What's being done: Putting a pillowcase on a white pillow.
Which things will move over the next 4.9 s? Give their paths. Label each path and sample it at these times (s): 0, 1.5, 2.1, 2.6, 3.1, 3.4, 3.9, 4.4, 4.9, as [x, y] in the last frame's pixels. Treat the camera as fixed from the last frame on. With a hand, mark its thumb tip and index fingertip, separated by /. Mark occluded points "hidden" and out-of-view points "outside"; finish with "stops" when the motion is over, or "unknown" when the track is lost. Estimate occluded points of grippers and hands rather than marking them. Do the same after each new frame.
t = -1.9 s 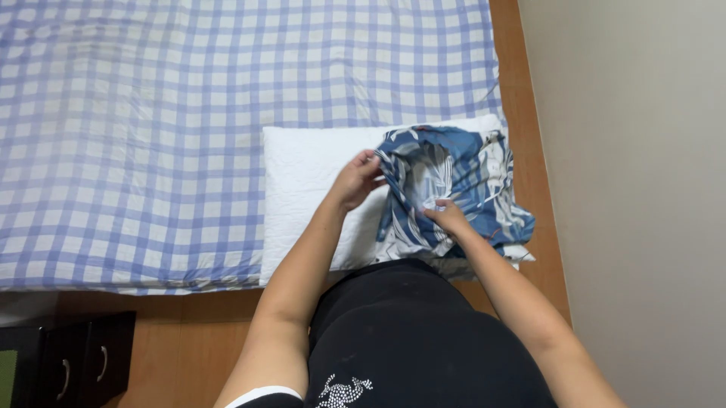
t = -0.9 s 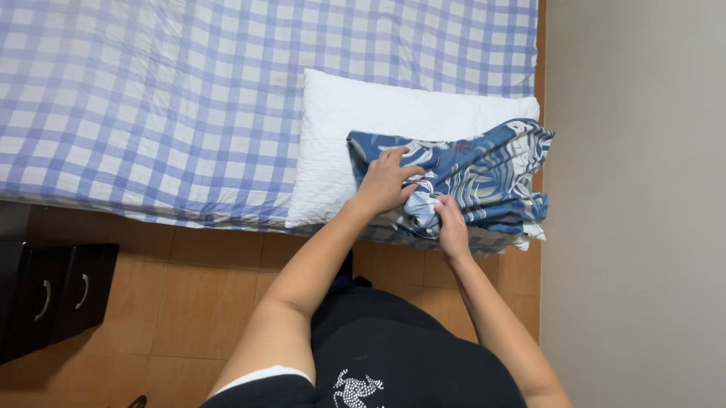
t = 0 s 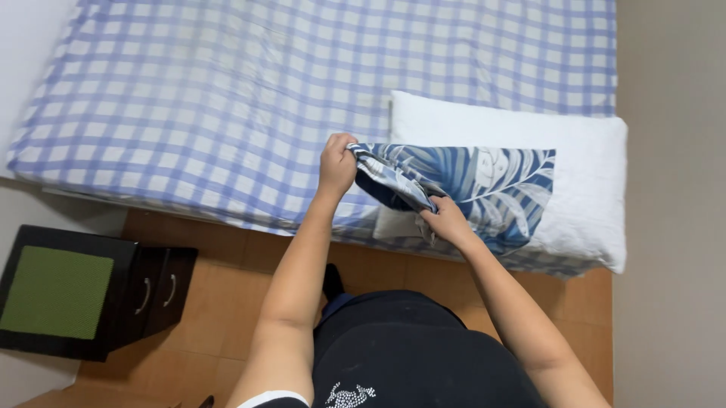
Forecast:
white quilted pillow: [507, 181] [507, 181] [507, 181] [507, 181] [507, 181] [506, 164] [514, 153] [484, 155] [461, 162]
blue leaf-print pillowcase: [465, 190] [288, 145] [313, 137] [314, 133] [300, 137] [308, 135] [309, 136] [301, 117] [284, 132]
left hand: [346, 148]/[356, 141] [344, 181]/[349, 167] [379, 129]/[381, 129] [387, 110]/[387, 109] [364, 183]/[356, 187] [357, 165]/[358, 168] [355, 180]/[360, 180] [355, 173]/[360, 170] [350, 184]/[347, 186]
right hand: [422, 212]/[425, 212] [392, 157]/[386, 138] [399, 169]/[396, 164] [367, 191]/[377, 185] [359, 204]/[357, 202] [392, 223]/[389, 240] [422, 205]/[411, 216] [375, 203]/[370, 222] [349, 222]/[350, 232]

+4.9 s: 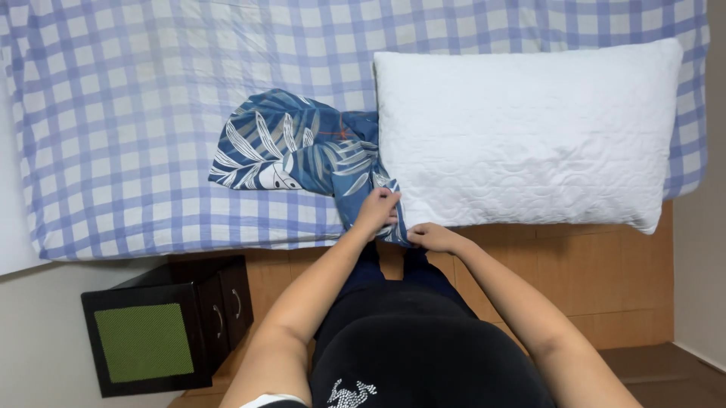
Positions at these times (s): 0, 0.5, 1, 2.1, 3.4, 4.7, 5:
white quilted pillow: [524, 138] [508, 130] [541, 124] [590, 172] [553, 163] [543, 176] [558, 175]
blue leaf-print pillowcase: [306, 153] [298, 154] [303, 161] [318, 158] [335, 174] [342, 176] [345, 197]
left hand: [398, 193]/[394, 193] [370, 149]/[368, 149] [374, 150]/[374, 163] [458, 132]/[450, 136] [427, 190]/[426, 192] [460, 222]/[454, 224] [444, 226]/[428, 220]
right hand: [407, 232]/[408, 238] [419, 139]/[416, 141] [403, 64]/[414, 41] [450, 173]/[455, 165] [457, 215]/[471, 207] [467, 201]/[456, 208] [499, 174]/[483, 184]

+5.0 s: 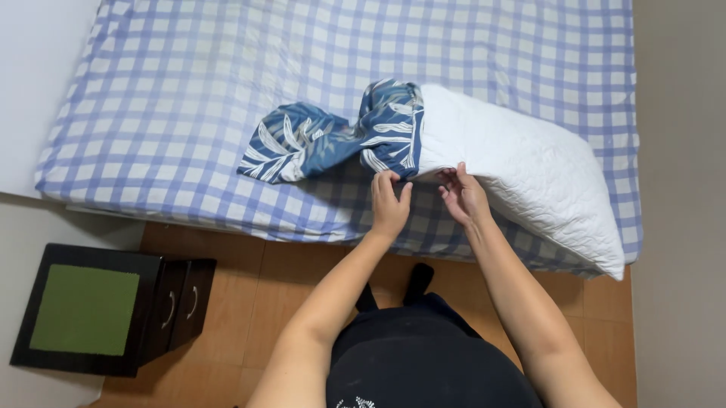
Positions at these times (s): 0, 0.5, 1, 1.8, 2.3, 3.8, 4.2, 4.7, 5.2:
white quilted pillow: [508, 170] [516, 166] [514, 154] [498, 157] [498, 153] [496, 171] [514, 169] [525, 171] [521, 156]
blue leaf-print pillowcase: [338, 138] [352, 135] [350, 131] [324, 124] [328, 119] [384, 120] [398, 114] [419, 108] [399, 88]
left hand: [411, 185]/[400, 176] [412, 154]/[405, 149] [414, 133]/[400, 130] [380, 104]/[369, 104] [393, 105]/[389, 102] [436, 113]/[434, 116] [453, 106]/[451, 101] [489, 105]/[491, 92] [406, 115]/[398, 101]
right hand: [463, 163]/[450, 170] [451, 147]/[441, 159] [445, 126]/[437, 139] [436, 113]/[431, 123] [441, 142]/[442, 124] [439, 125]/[435, 119] [468, 115]/[462, 104] [474, 143]/[491, 114] [482, 115]/[489, 109]

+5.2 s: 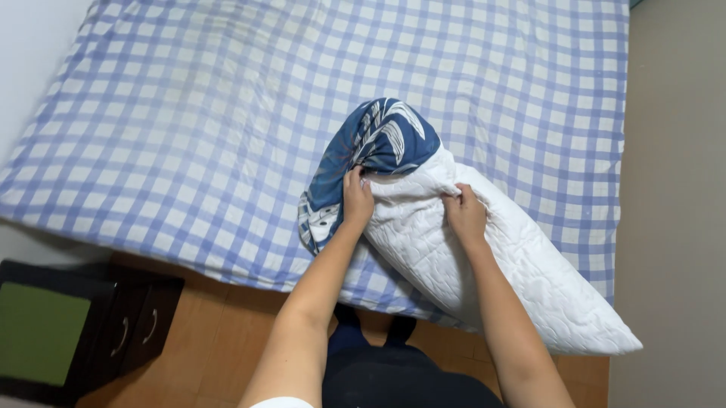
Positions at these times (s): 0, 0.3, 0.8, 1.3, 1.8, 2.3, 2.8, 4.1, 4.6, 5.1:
white quilted pillow: [482, 244] [483, 234] [488, 204] [486, 202] [481, 202] [477, 201] [475, 204] [478, 198] [478, 210] [471, 205]
blue leaf-print pillowcase: [363, 153] [366, 138] [373, 142] [375, 138] [363, 138] [351, 138] [348, 144] [372, 150] [357, 170] [359, 166]
left hand: [368, 181]/[361, 166] [366, 163]/[361, 153] [397, 164]/[398, 161] [363, 180]/[344, 165] [292, 126]/[286, 119] [389, 185]/[382, 177] [369, 186]/[367, 184] [361, 176]/[356, 185] [359, 208]/[345, 206] [344, 193]/[343, 198]
right hand: [445, 194]/[454, 187] [446, 184]/[460, 177] [405, 213]/[401, 238] [415, 201]/[407, 213] [432, 210]/[425, 223] [421, 214]/[416, 228] [417, 210]/[410, 223] [376, 226]/[380, 224] [379, 254]/[375, 246] [397, 258]/[390, 246]

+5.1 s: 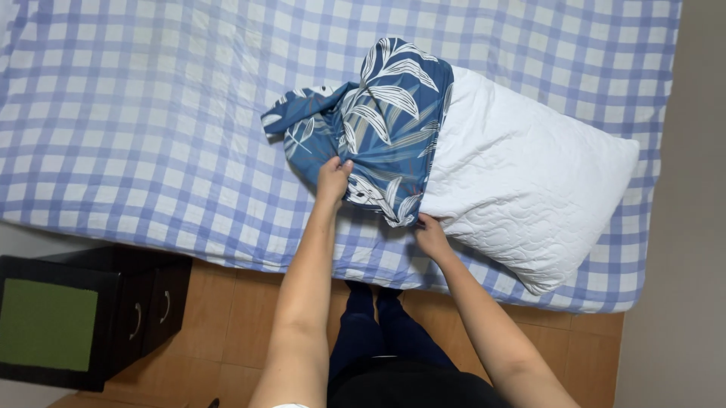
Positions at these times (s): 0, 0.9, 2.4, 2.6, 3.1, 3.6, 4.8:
white quilted pillow: [499, 168] [498, 182] [518, 188] [523, 186] [613, 275] [563, 302] [573, 245]
blue leaf-print pillowcase: [369, 130] [371, 125] [403, 127] [407, 133] [406, 156] [414, 174] [440, 149]
left hand: [354, 164]/[353, 169] [404, 213]/[388, 187] [466, 143]/[461, 138] [464, 155]/[459, 152] [504, 143]/[492, 133] [463, 179]/[456, 169] [529, 136]/[517, 132]
right hand: [416, 231]/[408, 218] [431, 198]/[428, 196] [459, 222]/[497, 174] [485, 200]/[490, 179] [577, 217]/[573, 215] [568, 244]/[569, 240] [555, 175]/[549, 168]

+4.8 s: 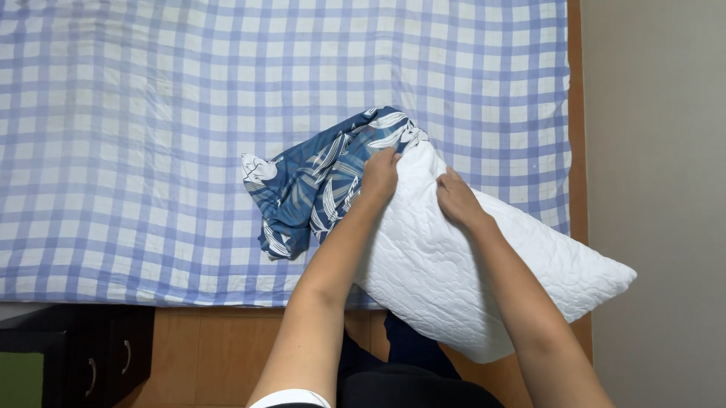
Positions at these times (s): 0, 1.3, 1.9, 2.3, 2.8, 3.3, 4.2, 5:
white quilted pillow: [465, 249] [459, 238] [460, 221] [459, 215] [464, 223] [480, 215] [436, 253] [449, 263]
blue leaf-print pillowcase: [329, 176] [334, 173] [336, 178] [333, 175] [334, 178] [343, 182] [324, 198] [324, 198]
left hand: [401, 156]/[392, 152] [341, 221]/[335, 218] [372, 226]/[374, 228] [354, 228]/[350, 223] [358, 198]/[358, 193] [406, 202]/[421, 202] [365, 294]/[373, 267] [416, 249]/[421, 242]
right hand: [439, 186]/[436, 179] [364, 273]/[357, 287] [392, 227]/[385, 238] [416, 213]/[409, 227] [425, 209]/[412, 223] [429, 182]/[416, 190] [404, 268]/[405, 248] [483, 240]/[483, 226]

